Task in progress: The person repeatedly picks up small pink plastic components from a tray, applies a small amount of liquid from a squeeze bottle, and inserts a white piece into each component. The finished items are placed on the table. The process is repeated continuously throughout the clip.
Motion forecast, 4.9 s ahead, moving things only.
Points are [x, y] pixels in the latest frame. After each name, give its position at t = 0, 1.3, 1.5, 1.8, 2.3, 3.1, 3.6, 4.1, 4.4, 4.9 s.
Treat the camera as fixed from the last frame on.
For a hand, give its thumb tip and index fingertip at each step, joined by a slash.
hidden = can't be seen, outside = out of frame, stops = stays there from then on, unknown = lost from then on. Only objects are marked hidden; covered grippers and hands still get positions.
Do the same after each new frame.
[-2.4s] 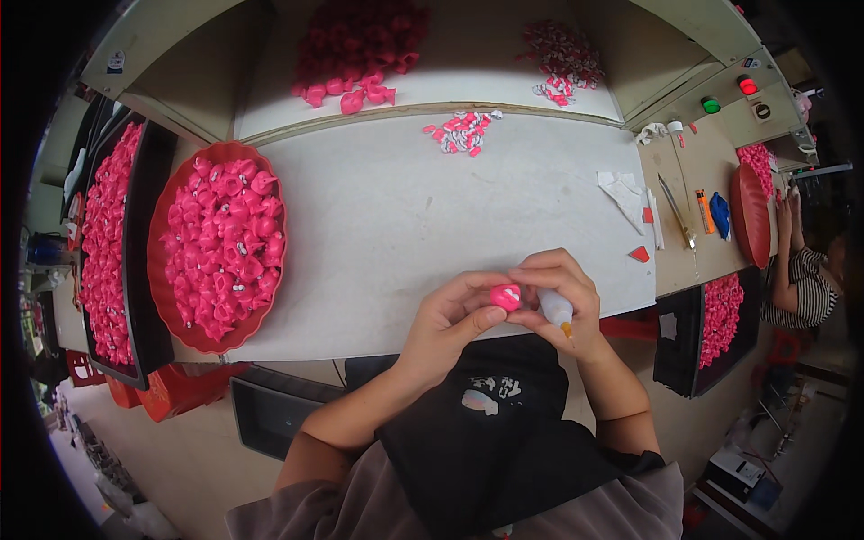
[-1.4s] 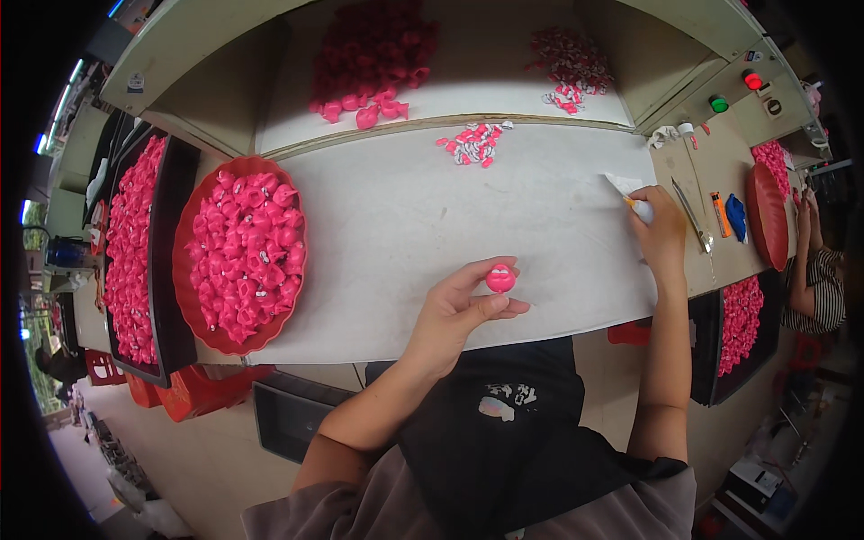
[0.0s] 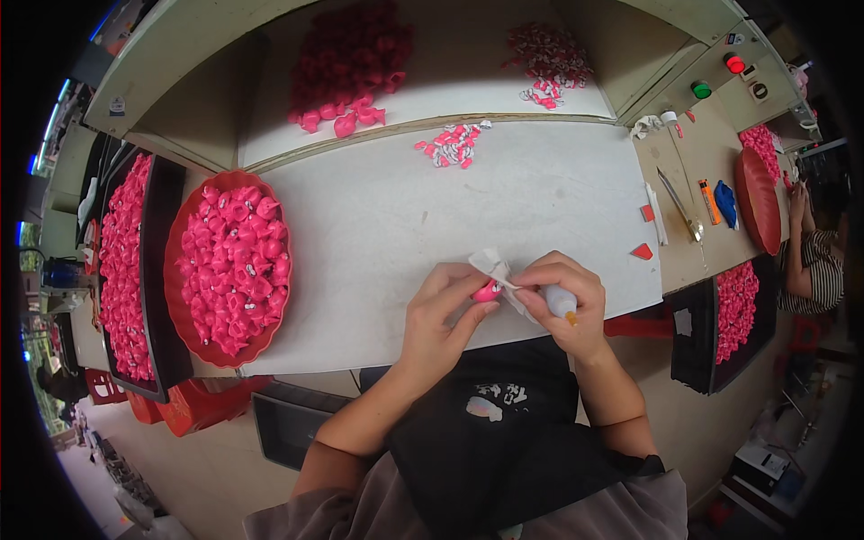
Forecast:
translucent squeeze bottle with orange nozzle: [560, 302] [614, 264] [620, 273] [626, 238] [620, 137] [585, 272] [570, 337] [557, 342] stops
round pink plastic component: hidden hidden hidden [415, 132] [434, 256] [458, 287] [474, 293] [476, 294] stops
flat white wiping tissue: [497, 274] [602, 194] stops
crumpled white tissue wad: [645, 127] [645, 127] [645, 127] [645, 127] [642, 119] [618, 147] stops
left hand: [491, 304]/[490, 277] [395, 77]/[389, 82] [390, 81]/[397, 76] [404, 127]/[410, 108] [424, 254]/[428, 225] [466, 302]/[468, 268] [482, 311]/[484, 279] [483, 313]/[485, 281] stops
right hand: [516, 296]/[518, 283] [583, 264]/[592, 243] [592, 270]/[601, 248] [622, 240]/[628, 217] [628, 151]/[628, 125] [571, 294]/[589, 268] [532, 361]/[581, 324] [518, 364]/[563, 333] stops

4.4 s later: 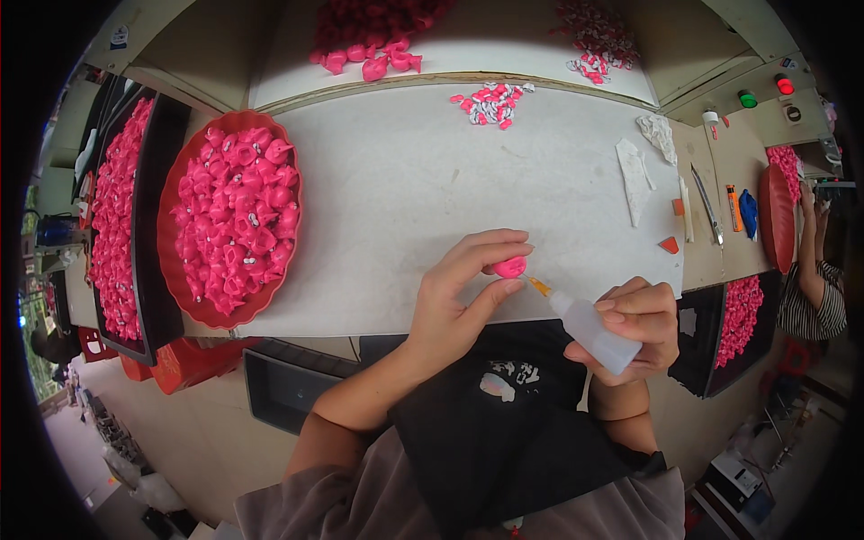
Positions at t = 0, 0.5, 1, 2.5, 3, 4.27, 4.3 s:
translucent squeeze bottle with orange nozzle: [595, 332] [595, 331] [635, 191] [585, 279] [576, 293] [539, 303] [538, 306]
round pink plastic component: [509, 266] [513, 268] [450, 235] [507, 260] [518, 264] [515, 288] [514, 291]
left hand: [515, 286]/[524, 248] [516, 289]/[526, 254] [460, 252]/[460, 218] [514, 283]/[515, 251] [523, 282]/[528, 252] [502, 280]/[517, 269] [501, 280]/[518, 268]
right hand: [551, 354]/[607, 320] [549, 354]/[604, 319] [614, 201]/[630, 174] [535, 266]/[535, 251] [533, 288]/[533, 256] [527, 306]/[534, 289] [527, 309]/[536, 291]

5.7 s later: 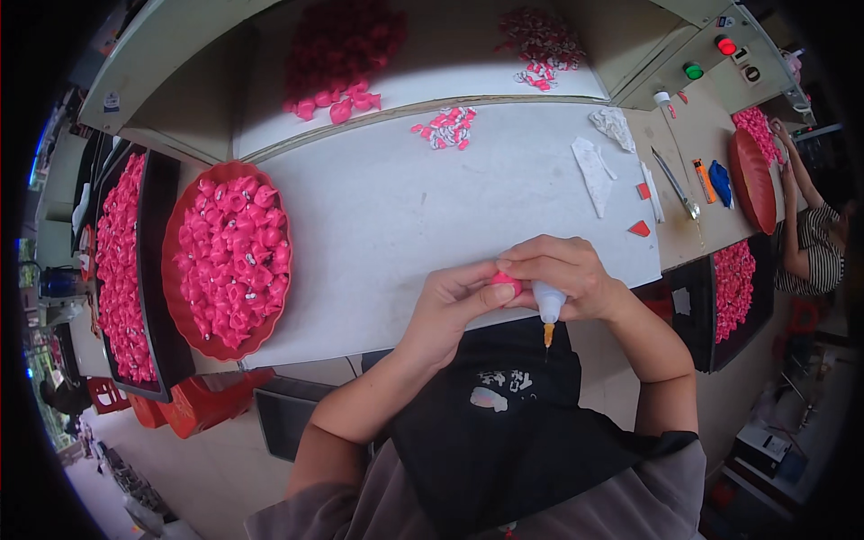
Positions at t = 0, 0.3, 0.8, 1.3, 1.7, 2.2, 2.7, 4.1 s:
translucent squeeze bottle with orange nozzle: [548, 297] [556, 284] [566, 269] [596, 259] [595, 186] [518, 293] [503, 284] [573, 228]
round pink plastic component: [506, 283] [510, 273] [519, 252] [482, 270] [459, 238] [475, 281] hidden hidden
flat white wiping tissue: [593, 173] [593, 173] [593, 173] [593, 173] [566, 169] [473, 257] [474, 246] [604, 171]
small white and pink insert: hidden hidden [526, 255] [492, 274] hidden hidden hidden hidden
left hand: [509, 288]/[520, 273] [515, 284]/[520, 259] [524, 266]/[527, 238] [494, 283]/[495, 258] [468, 248]/[472, 227] [486, 295]/[488, 272] [485, 275]/[482, 251] [368, 120]/[350, 88]
right hand: [513, 295]/[508, 270] [514, 290]/[510, 258] [526, 268]/[537, 226] [556, 248]/[566, 219] [576, 187]/[581, 175] [506, 301]/[490, 287] [501, 285]/[490, 271] [547, 224]/[550, 203]

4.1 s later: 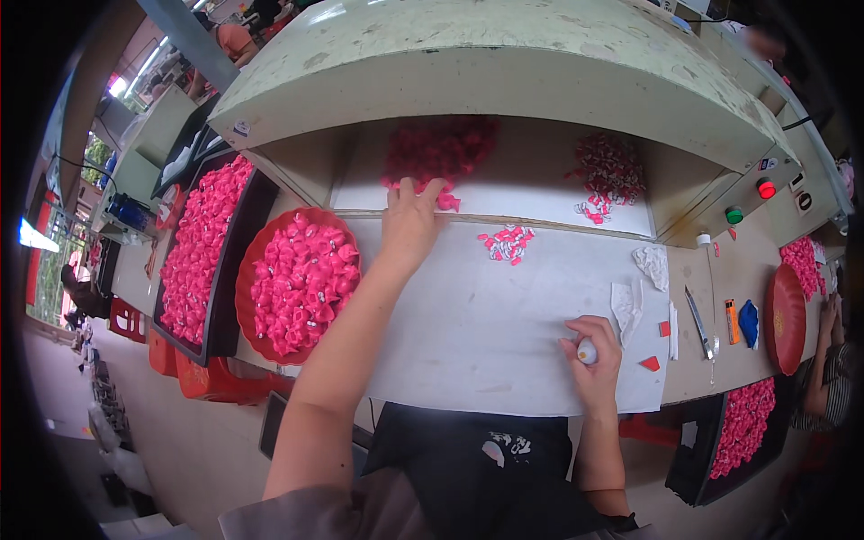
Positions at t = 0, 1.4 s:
left hand: [445, 216]/[437, 183] [495, 92]/[476, 58]

